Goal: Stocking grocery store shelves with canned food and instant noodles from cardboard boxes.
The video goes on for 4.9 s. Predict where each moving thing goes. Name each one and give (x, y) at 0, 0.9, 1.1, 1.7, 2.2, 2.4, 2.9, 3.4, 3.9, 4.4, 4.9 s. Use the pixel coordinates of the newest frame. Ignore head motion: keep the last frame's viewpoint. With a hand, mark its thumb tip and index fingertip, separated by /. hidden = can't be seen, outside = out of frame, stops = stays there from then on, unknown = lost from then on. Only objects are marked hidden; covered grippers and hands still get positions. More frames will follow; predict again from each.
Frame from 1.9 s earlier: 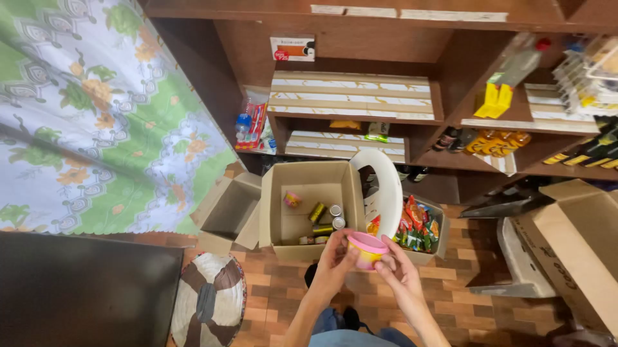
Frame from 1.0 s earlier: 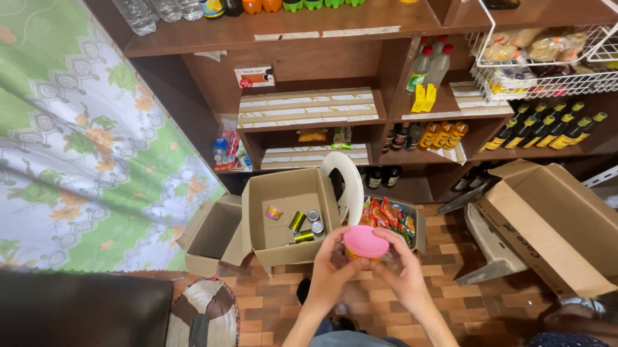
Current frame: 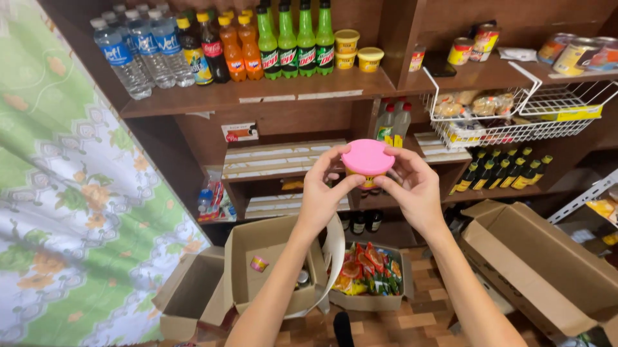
pink-lidded margarine tub: (367, 162) (369, 77) (369, 59) (366, 49) stops
left hand: (362, 179)/(350, 148) (368, 86)/(356, 67) (369, 66)/(353, 54) (361, 63)/(356, 45) (358, 66)/(357, 44) (358, 68)/(358, 44) (358, 70)/(357, 48) (359, 71)/(357, 50) (359, 70)/(360, 54) (359, 69)/(362, 58) (365, 83)/(364, 80)
right hand: (378, 181)/(386, 151) (378, 88)/(380, 74) (374, 73)/(377, 54) (373, 67)/(377, 45) (371, 71)/(379, 44) (369, 74)/(379, 45) (371, 74)/(380, 43) (366, 78)/(377, 50) (369, 79)/(377, 52) (371, 73)/(378, 50) (368, 90)/(368, 81)

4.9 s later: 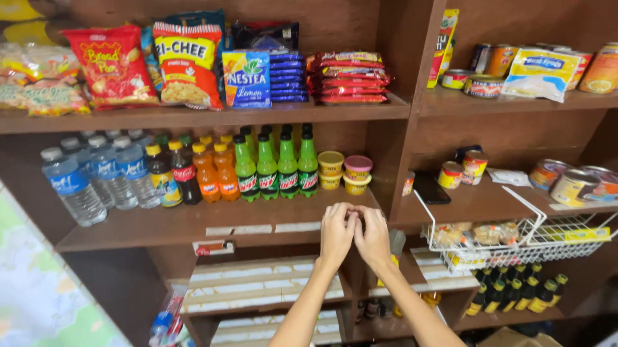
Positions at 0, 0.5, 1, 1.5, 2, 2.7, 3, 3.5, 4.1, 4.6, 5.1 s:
left hand: (354, 213)/(353, 209) (333, 324)/(330, 318) outside outside outside outside outside outside outside outside outside
right hand: (358, 219)/(358, 209) (334, 326)/(336, 311) outside outside outside outside outside outside outside outside outside

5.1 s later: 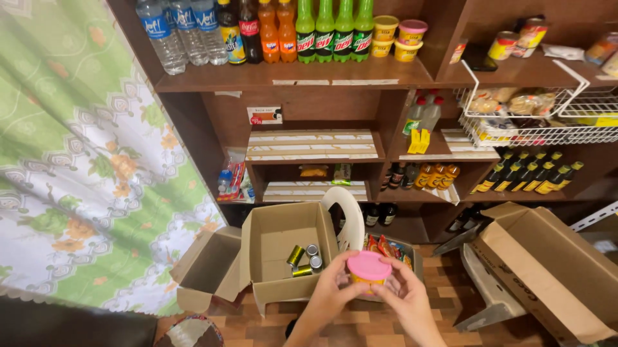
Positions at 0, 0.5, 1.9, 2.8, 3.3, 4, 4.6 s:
pink-lidded margarine tub: (369, 270) (402, 188) (409, 17) (391, 6) (393, 6) outside outside
left hand: (366, 286)/(359, 254) (400, 213)/(397, 176) (411, 23)/(405, 5) (384, 28)/(388, 23) (392, 30)/(399, 6) (413, 62)/(412, 58) (377, 158)/(373, 156)
right hand: (376, 287)/(381, 259) (416, 208)/(424, 177) (415, 28)/(420, 12) (394, 19)/(401, 5) (399, 22)/(402, 6) (415, 66)/(416, 63) (382, 161)/(383, 159)

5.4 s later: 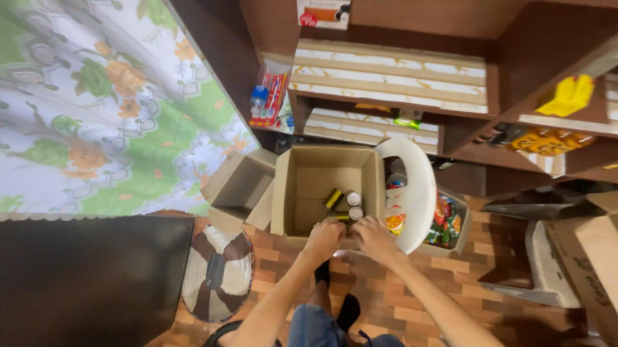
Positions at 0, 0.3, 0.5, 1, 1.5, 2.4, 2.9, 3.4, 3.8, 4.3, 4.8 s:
flat gold-topped can: hidden hidden hidden hidden (318, 197) (346, 234) (379, 316) outside outside outside outside
left hand: (339, 236)/(341, 236) (325, 224)/(325, 226) (321, 219)/(320, 218) (322, 224)/(320, 217) (315, 210)/(318, 199) (341, 233)/(344, 228) (358, 277)/(372, 262) outside/(402, 314) outside/(425, 315) outside/(522, 335) outside
right hand: (357, 238)/(355, 235) (340, 232)/(341, 226) (334, 221)/(336, 218) (323, 220)/(322, 209) (328, 217)/(327, 207) (349, 254)/(359, 231) (389, 323)/(390, 292) (385, 346)/(395, 292) (424, 331)/(440, 302) outside/(519, 327) outside

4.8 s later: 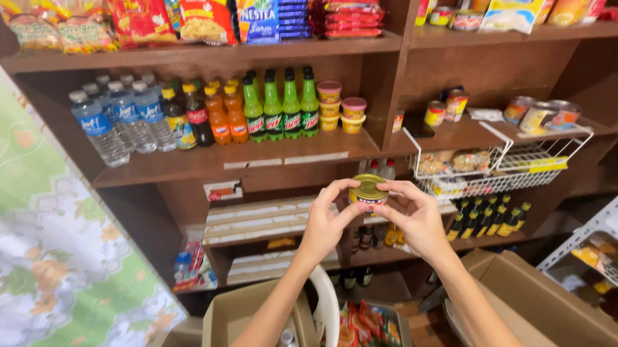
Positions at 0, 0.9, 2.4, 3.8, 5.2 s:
flat gold-topped can: (368, 192) (361, 102) (358, 101) (351, 102) (351, 102)
left hand: (364, 207)/(357, 188) (354, 105)/(349, 95) (350, 120)/(354, 98) (332, 202)/(332, 199) outside
right hand: (380, 212)/(379, 190) (360, 110)/(366, 102) (359, 107)/(364, 98) (336, 197)/(333, 192) outside

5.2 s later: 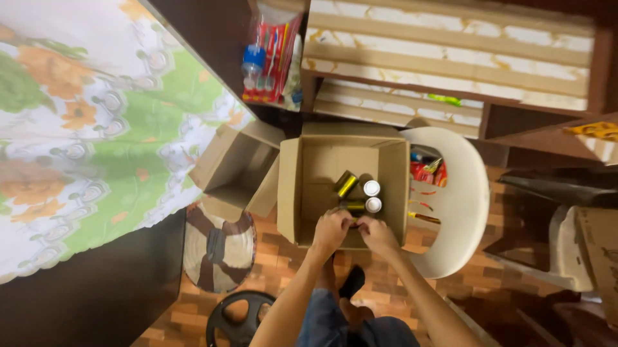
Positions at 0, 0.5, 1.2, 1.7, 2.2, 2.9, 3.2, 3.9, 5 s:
short can with red and yellow label: hidden (341, 214) (345, 219) (370, 244) outside outside outside outside hidden
left hand: (348, 220)/(349, 220) (334, 228)/(331, 218) (345, 225)/(336, 217) (366, 250)/(361, 236) outside outside outside outside unknown
right hand: (361, 227)/(357, 223) (348, 224)/(350, 220) (347, 227)/(349, 214) (370, 267)/(379, 234) outside outside outside outside unknown

